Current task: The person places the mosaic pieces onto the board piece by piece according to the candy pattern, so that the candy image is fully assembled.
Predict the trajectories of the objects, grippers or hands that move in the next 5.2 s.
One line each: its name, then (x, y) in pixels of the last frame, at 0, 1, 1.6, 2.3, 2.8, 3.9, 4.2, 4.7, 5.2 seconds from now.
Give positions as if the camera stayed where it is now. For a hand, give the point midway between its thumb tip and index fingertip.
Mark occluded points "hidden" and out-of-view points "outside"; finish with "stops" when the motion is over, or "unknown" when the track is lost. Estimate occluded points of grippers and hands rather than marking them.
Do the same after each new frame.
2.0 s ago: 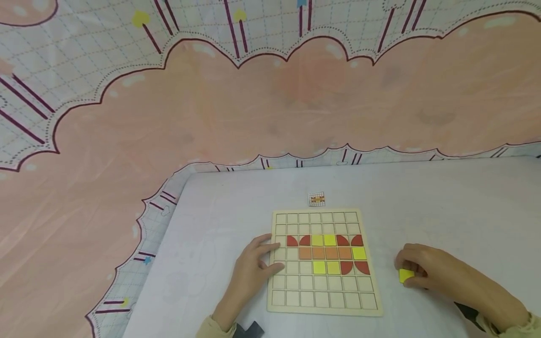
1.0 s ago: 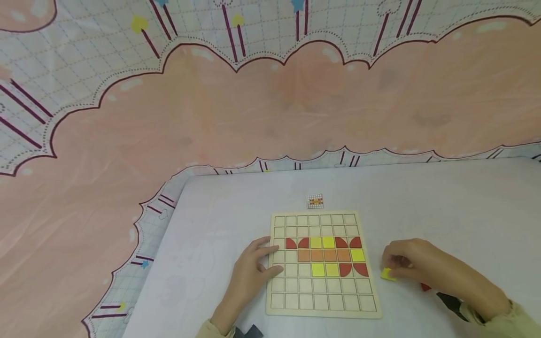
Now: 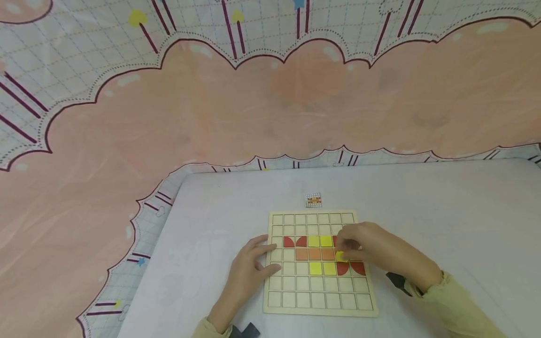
yellow square tile: (341, 256) (301, 254) (288, 255) stops
right hand: (333, 255) (293, 253) (281, 252) (280, 253) (283, 252) (324, 253) (333, 255) (352, 257) (381, 264)

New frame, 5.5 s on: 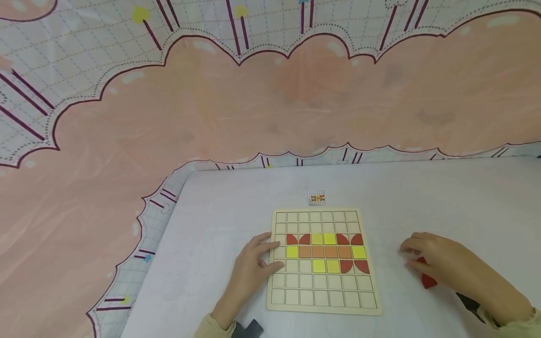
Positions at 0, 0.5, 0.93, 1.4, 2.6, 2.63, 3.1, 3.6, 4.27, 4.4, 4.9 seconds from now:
red quarter-circle tile: (421, 261) (421, 261) (420, 261) (421, 256) (374, 255) (372, 255) (355, 253) (336, 253) (317, 258) (313, 259) (305, 263)
right hand: (398, 263) (408, 265) (407, 265) (409, 257) (364, 254) (362, 254) (345, 254) (327, 254) (308, 257) (304, 258) (295, 260)

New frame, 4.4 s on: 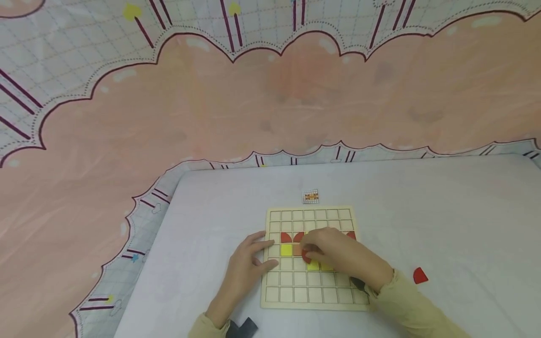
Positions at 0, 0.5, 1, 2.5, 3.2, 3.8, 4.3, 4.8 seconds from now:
right hand: (298, 255) (290, 258) (289, 259) (305, 260) (327, 260) (349, 259) (365, 262) (379, 266)

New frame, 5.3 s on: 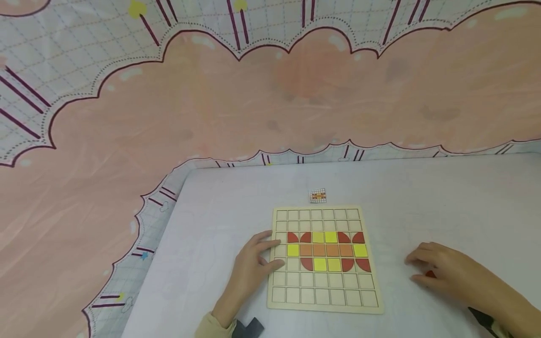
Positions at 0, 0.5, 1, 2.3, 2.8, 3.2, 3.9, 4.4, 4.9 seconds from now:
red quarter-circle tile: (430, 274) (430, 274) (431, 276) (412, 262) (401, 256) (388, 254) (359, 253) (339, 255) (320, 257)
right hand: (403, 275) (410, 280) (417, 282) (401, 269) (389, 262) (377, 260) (351, 257) (331, 260) (312, 257)

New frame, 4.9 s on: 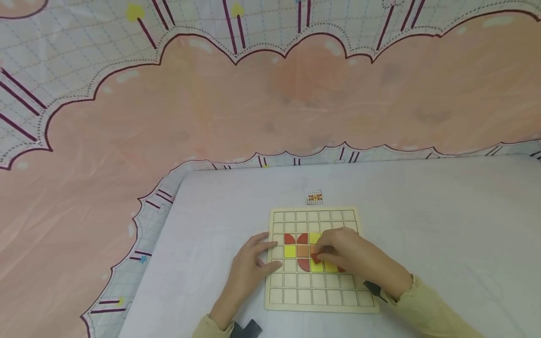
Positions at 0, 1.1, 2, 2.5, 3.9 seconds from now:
red quarter-circle tile: (316, 257) (294, 261) (290, 265) (289, 265) hidden
right hand: (309, 258) (288, 260) (283, 265) (283, 265) unknown

